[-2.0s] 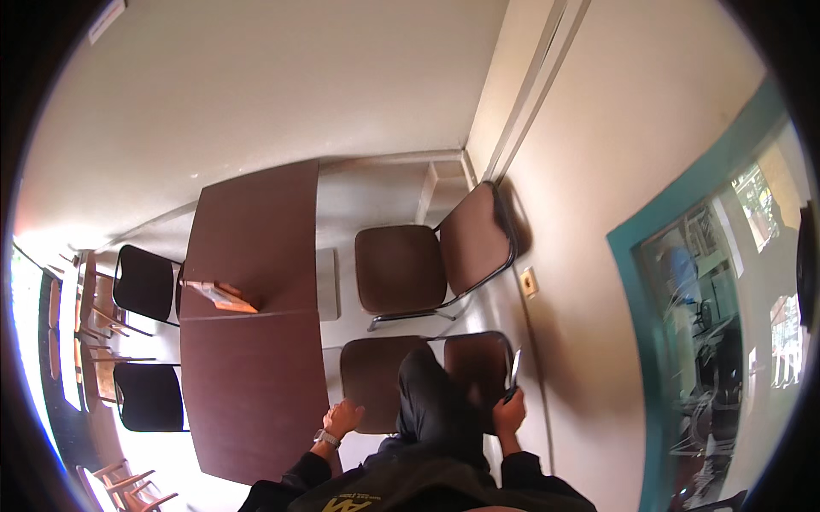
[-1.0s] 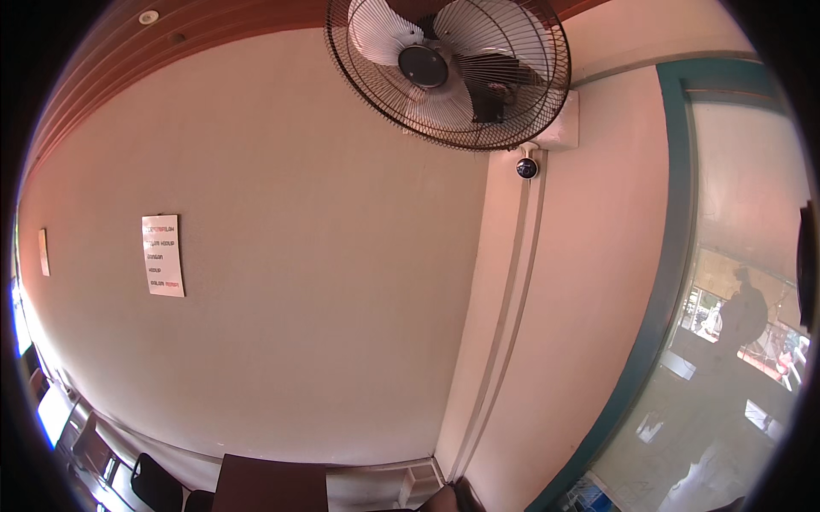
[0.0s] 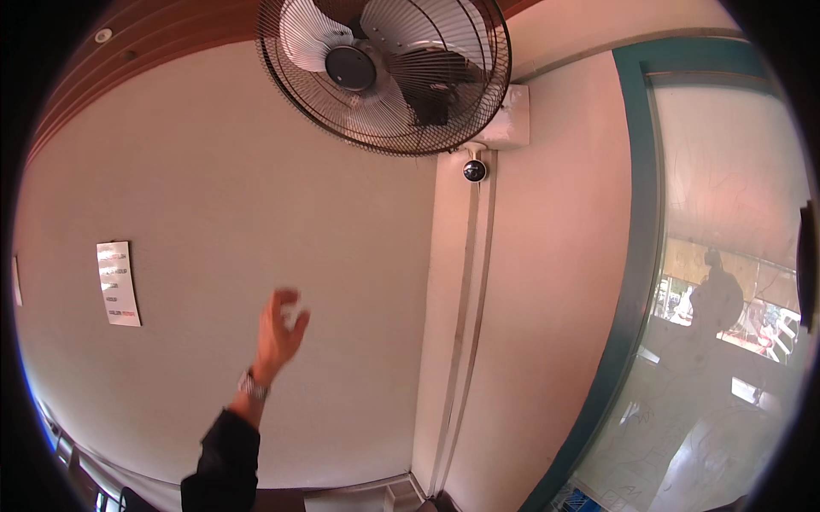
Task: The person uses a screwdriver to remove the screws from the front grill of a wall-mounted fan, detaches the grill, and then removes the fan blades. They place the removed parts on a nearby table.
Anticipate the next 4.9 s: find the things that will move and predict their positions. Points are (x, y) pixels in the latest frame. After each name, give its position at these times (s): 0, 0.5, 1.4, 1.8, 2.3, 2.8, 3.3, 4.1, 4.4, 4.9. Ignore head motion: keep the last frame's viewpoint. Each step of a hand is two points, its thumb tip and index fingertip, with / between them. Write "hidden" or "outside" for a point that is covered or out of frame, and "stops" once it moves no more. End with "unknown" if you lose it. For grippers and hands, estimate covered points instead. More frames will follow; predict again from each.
green-handled screwdriver: hidden hidden (483, 459) (526, 342) (514, 230) (463, 165) (440, 169) (434, 169) (434, 172) (442, 171)
left hand: (307, 314)/(295, 294) (392, 115)/(352, 75) (406, 149)/(378, 150) (461, 143)/(473, 140) (461, 148)/(475, 144) (461, 162)/(470, 158) (463, 150)/(464, 149) (461, 159)/(461, 155) (463, 159)/(459, 158) (467, 153)/(468, 155)
right hand: outside/(463, 508) (460, 499)/(469, 492) (465, 466)/(483, 460) (513, 354)/(519, 356) (509, 239)/(511, 240) (487, 175)/(503, 173) (488, 135)/(492, 135) (483, 145)/(493, 140) (483, 145)/(490, 143) (484, 141)/(494, 135)

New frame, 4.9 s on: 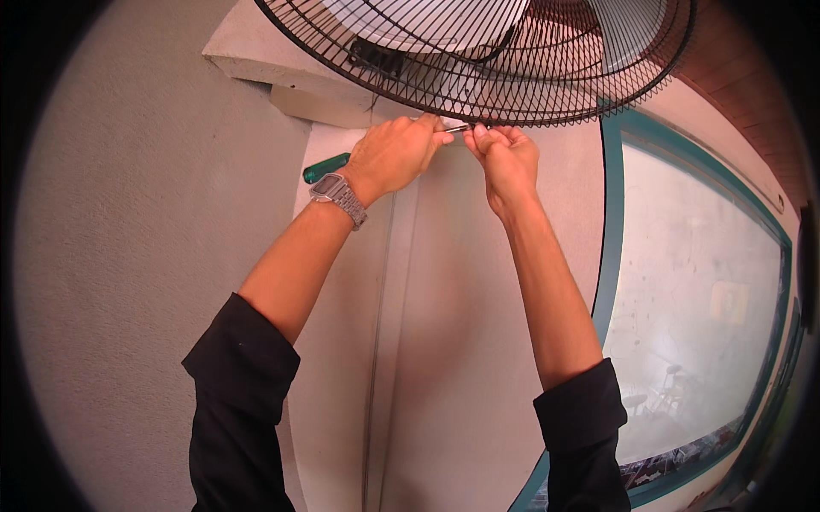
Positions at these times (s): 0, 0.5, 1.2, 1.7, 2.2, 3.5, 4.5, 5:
green-handled screwdriver: (369, 154) (366, 151) (365, 153) (369, 143) (367, 136) (412, 122) (440, 203) (439, 205)
left hand: (448, 137)/(428, 140) (447, 140)/(427, 129) (446, 138)/(419, 133) (450, 135)/(425, 129) (438, 129)/(431, 124) (441, 124)/(431, 126) (475, 123)/(470, 128) (470, 122)/(467, 127)

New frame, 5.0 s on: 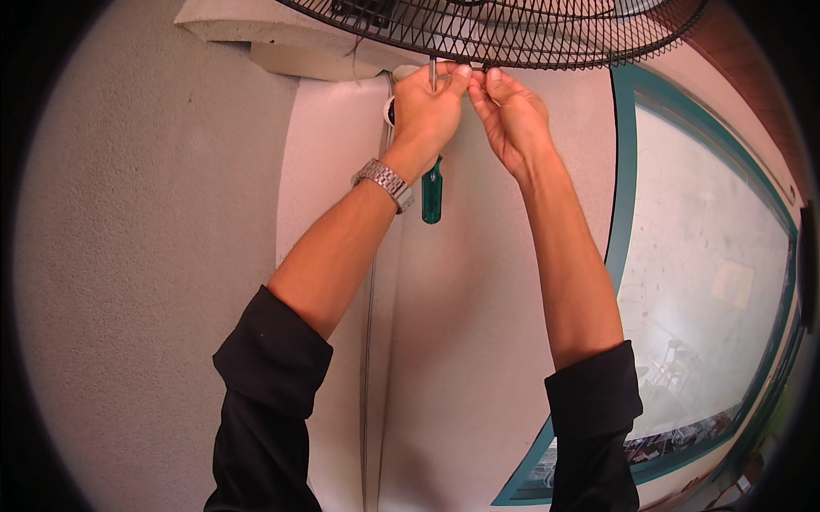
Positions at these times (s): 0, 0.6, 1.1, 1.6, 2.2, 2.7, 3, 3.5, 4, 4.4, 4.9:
green-handled screwdriver: (433, 157) (436, 160) (438, 163) (436, 162) (434, 163) (434, 163) (432, 164) (428, 163) (430, 162) (424, 162) (315, 184)
left hand: (466, 68)/(464, 75) (468, 67)/(465, 70) (468, 69)/(464, 73) (473, 68)/(467, 71) (471, 67)/(466, 70) (469, 68)/(465, 72) (468, 68)/(463, 72) (467, 70)/(464, 73) (463, 70)/(457, 72) (457, 68)/(454, 72) (294, 79)/(293, 100)

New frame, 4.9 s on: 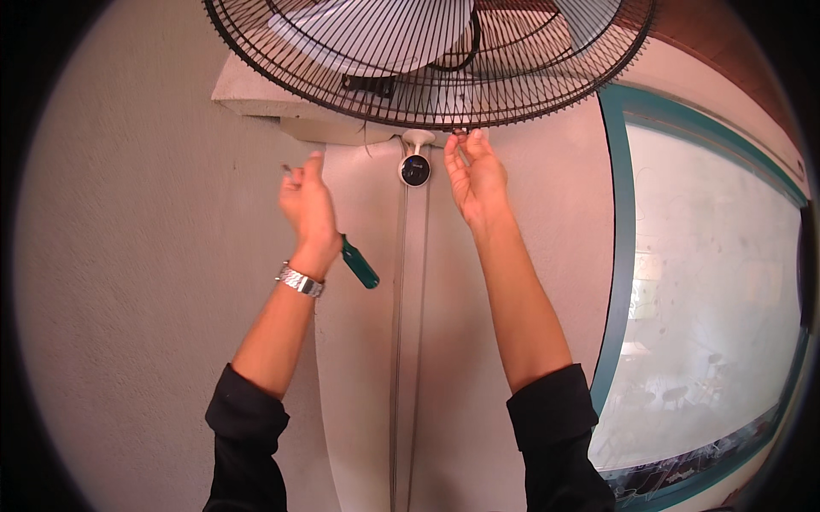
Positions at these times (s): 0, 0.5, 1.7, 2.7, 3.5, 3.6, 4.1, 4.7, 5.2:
green-handled screwdriver: (341, 239) (277, 140) (263, 136) (347, 171) (360, 179) (357, 179) (360, 176) (358, 179) (354, 182)
round black wire front fan grill: (433, 46) (439, 17) (436, 29) (449, 66) (446, 73) (447, 74) (447, 74) (440, 60) (438, 60)
left hand: (316, 154)/(317, 170) (256, 39)/(253, 62) (249, 47)/(253, 63) (326, 67)/(336, 86) (343, 77)/(347, 96) (342, 75)/(345, 96) (338, 75)/(341, 96) (340, 74)/(344, 96) (337, 77)/(338, 100)
right hand: (475, 129)/(466, 129) (489, 132)/(476, 132) (593, 63)/(582, 79) (597, 52)/(591, 73) (493, 108)/(468, 123) (502, 107)/(467, 123) (508, 103)/(466, 123) (511, 111)/(472, 119) (508, 118)/(471, 119)

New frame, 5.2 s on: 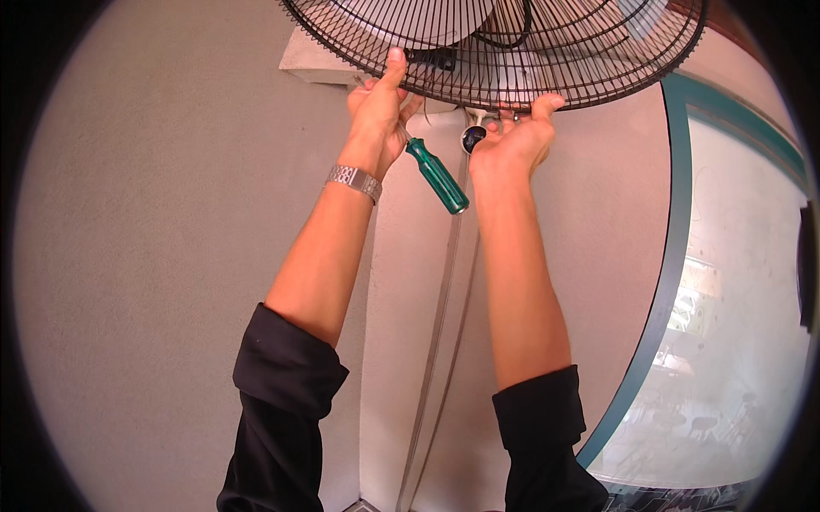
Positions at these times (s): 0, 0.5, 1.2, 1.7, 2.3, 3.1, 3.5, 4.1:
green-handled screwdriver: (416, 147) (420, 147) (412, 153) (424, 135) (489, 434) outside outside outside
round black wire front fan grill: (493, 38) (497, 34) (511, 22) (454, 9) (308, 483) outside outside outside
left hand: (399, 52)/(402, 71) (401, 52)/(409, 69) (392, 54)/(403, 73) (368, 15)/(394, 40) (442, 387)/(443, 387) unknown
right hand: (562, 96)/(528, 96) (561, 97)/(533, 95) (552, 97)/(533, 94) (594, 8)/(571, 15) (541, 320)/(517, 297) outside outside outside

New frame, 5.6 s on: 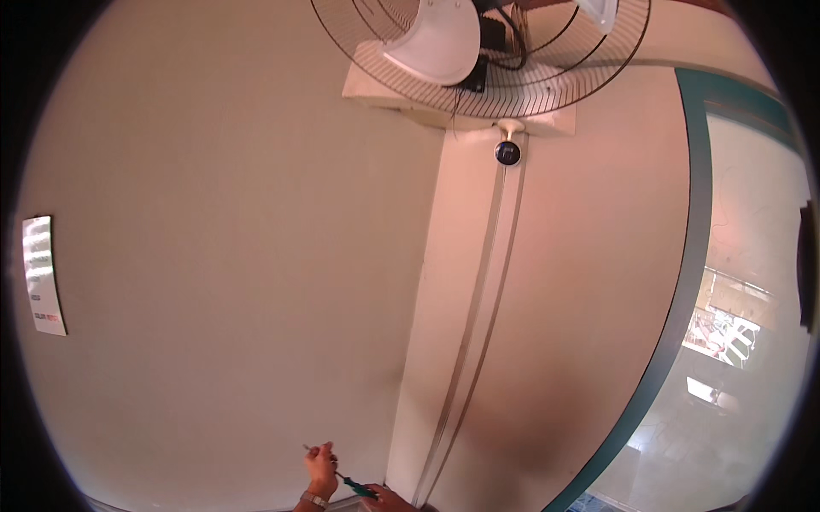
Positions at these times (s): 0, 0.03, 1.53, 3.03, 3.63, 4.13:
green-handled screwdriver: (346, 480) (353, 476) (625, 69) (543, 100) (501, 23) (500, 23)
silver three-blade fan propeller: (461, 15) (461, 15) outside outside outside outside
left hand: (323, 452)/(318, 456) (331, 444)/(326, 447) outside outside outside outside
right hand: (357, 495)/(357, 490) (361, 490)/(362, 485) (634, 95)/(634, 77) (537, 144)/(558, 113) (510, 39)/(505, 35) (508, 41)/(504, 30)

